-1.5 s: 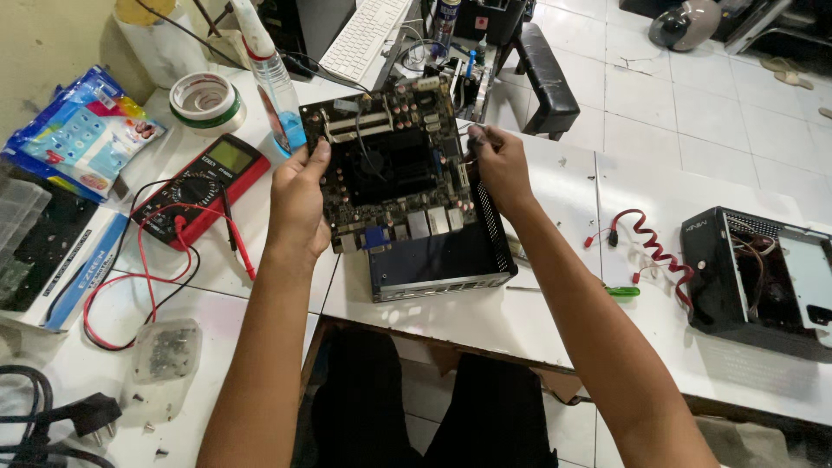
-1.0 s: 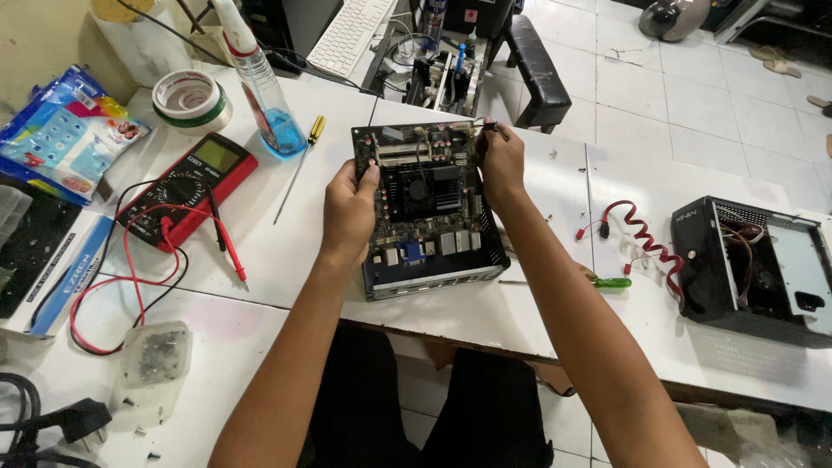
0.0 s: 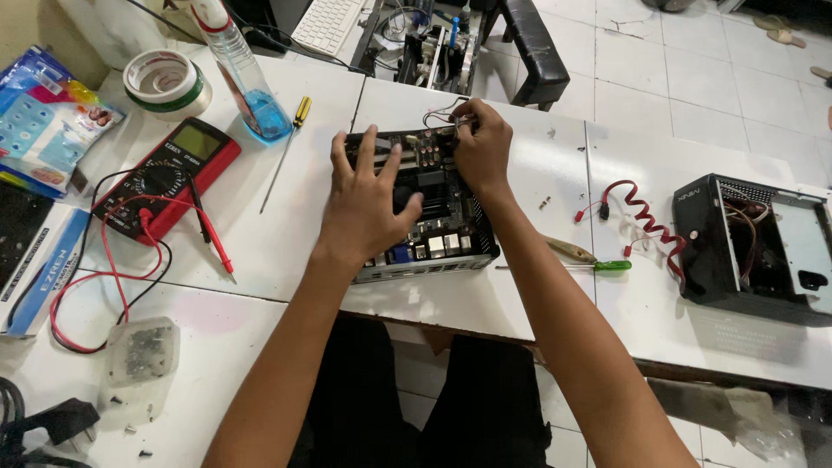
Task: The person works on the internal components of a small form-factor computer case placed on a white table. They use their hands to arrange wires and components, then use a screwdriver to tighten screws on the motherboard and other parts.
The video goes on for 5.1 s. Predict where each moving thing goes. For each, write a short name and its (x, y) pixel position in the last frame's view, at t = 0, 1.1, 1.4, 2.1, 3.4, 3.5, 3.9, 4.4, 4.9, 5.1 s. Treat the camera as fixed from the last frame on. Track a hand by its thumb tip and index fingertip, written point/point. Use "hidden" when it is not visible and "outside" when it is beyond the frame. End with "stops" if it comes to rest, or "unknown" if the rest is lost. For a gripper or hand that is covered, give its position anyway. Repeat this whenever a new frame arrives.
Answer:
motherboard with black cooler: (416, 202) (421, 206) (418, 202) (415, 211) (421, 222) stops
thin front-panel wire bundle: (447, 114) (445, 117) (446, 115) (449, 131) (482, 135) (484, 130) (472, 130) (470, 144) (453, 152) (458, 156)
left hand: (420, 209)/(400, 162) (406, 226)/(428, 185) (405, 227)/(426, 184) (401, 242)/(425, 194) (405, 246)/(436, 205) (405, 245)/(436, 205) (412, 255)/(440, 201) (408, 257)/(459, 193) (419, 257)/(446, 199) (424, 259)/(445, 198)
right hand: (468, 125)/(452, 120) (461, 124)/(456, 118) (464, 119)/(457, 118) (461, 112)/(448, 105) (482, 111)/(480, 114) (479, 103)/(484, 102) (454, 155)/(465, 146) (482, 139)/(481, 140) (468, 139)/(467, 145) (467, 151)/(465, 156)

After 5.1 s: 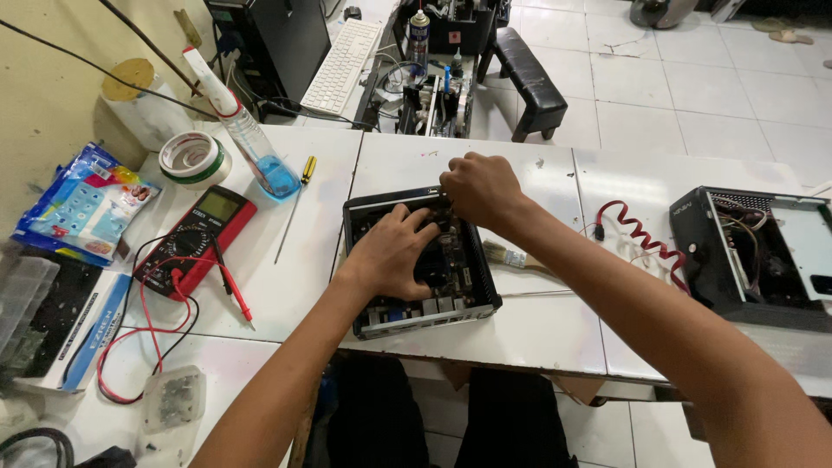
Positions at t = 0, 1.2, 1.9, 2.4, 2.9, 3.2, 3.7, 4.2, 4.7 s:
thin front-panel wire bundle: (447, 198) (432, 194) stops
left hand: (424, 296)/(439, 237) (418, 287)/(417, 249) (420, 284)/(420, 248) (421, 289)/(424, 248) (422, 288)/(425, 251) (429, 294)/(429, 251) (472, 345)/(436, 250) (472, 324)/(446, 252) (454, 331)/(432, 241)
right hand: (455, 193)/(454, 197) (419, 207)/(418, 177) (425, 199)/(420, 189) stops

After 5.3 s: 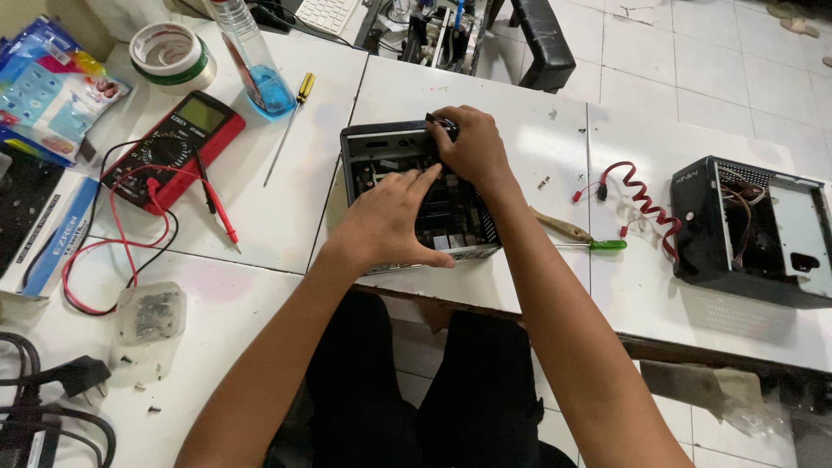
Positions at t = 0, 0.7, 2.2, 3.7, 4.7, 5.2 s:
thin front-panel wire bundle: (442, 125) (442, 124) (443, 124) (454, 161) (445, 169) (449, 176)
left hand: (457, 275)/(440, 173) (457, 270)/(439, 170) (450, 274)/(439, 177) (447, 272)/(440, 199) (452, 273)/(447, 207) (448, 275)/(445, 212)
right hand: (432, 129)/(428, 119) (432, 130)/(428, 119) (432, 130)/(429, 122) (470, 177)/(447, 153) (468, 214)/(456, 197) (427, 136)/(422, 129)

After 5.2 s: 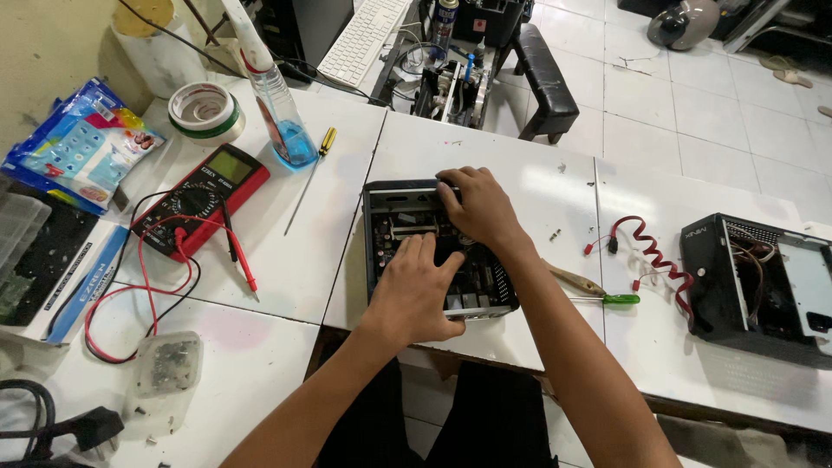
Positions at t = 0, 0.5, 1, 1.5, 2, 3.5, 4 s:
right hand: (444, 192)/(438, 184) (448, 195)/(440, 185) (448, 195)/(440, 185) (466, 180)/(457, 167) (572, 252)/(564, 240) (399, 220)/(389, 215) (402, 221)/(390, 213)

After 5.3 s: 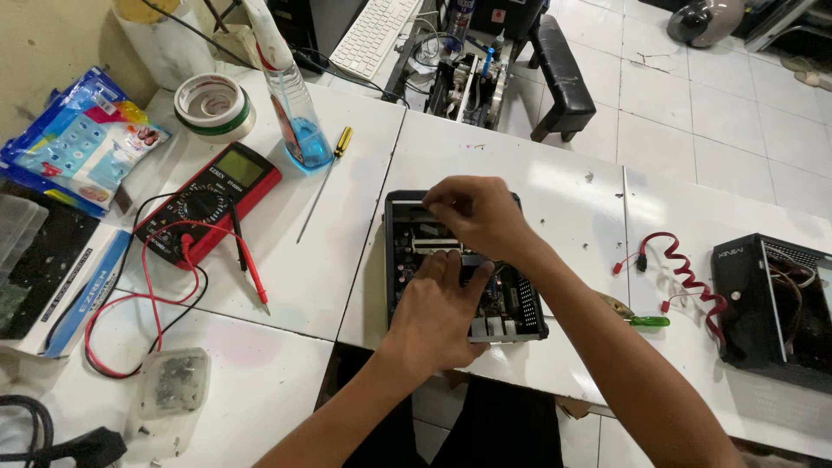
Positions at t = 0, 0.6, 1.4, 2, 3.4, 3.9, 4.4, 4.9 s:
left hand: (486, 354)/(489, 273) (486, 361)/(483, 272) (486, 357)/(486, 273) (480, 289)/(470, 253) (473, 366)/(471, 270) (466, 360)/(463, 280) (476, 366)/(466, 266) (475, 372)/(466, 265)
right hand: (438, 216)/(427, 209) (499, 161)/(500, 156) (502, 179)/(501, 175) (493, 189)/(488, 185) (498, 186)/(492, 189) (500, 186)/(494, 187) (499, 180)/(498, 177) (437, 224)/(430, 217)

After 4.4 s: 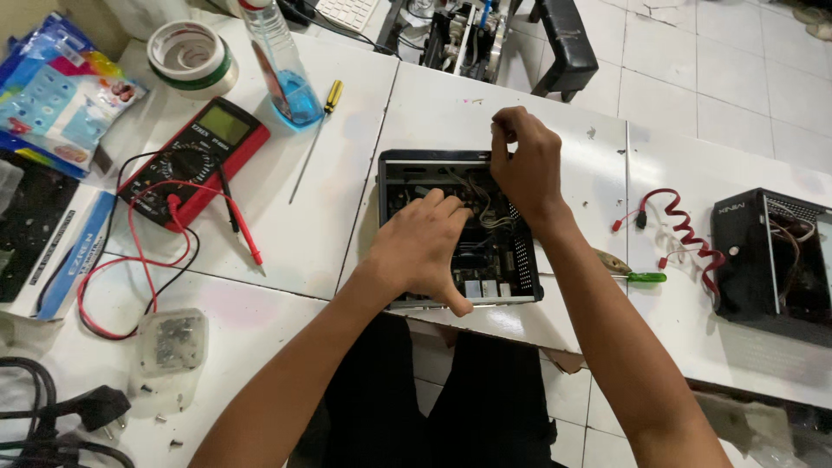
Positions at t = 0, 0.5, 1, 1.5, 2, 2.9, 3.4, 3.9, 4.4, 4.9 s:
left hand: (477, 322)/(466, 224) (475, 328)/(465, 222) (478, 334)/(462, 245) (471, 339)/(463, 275) (474, 339)/(457, 286) (491, 336)/(466, 239) (508, 309)/(473, 237) (509, 310)/(470, 243) (505, 305)/(472, 244) (507, 308)/(471, 250)
right hand: (500, 132)/(499, 128) (435, 180)/(428, 172) (404, 196)/(393, 197) (418, 203)/(413, 208) (403, 203)/(403, 205) (458, 145)/(455, 141) (462, 135)/(459, 131) stops

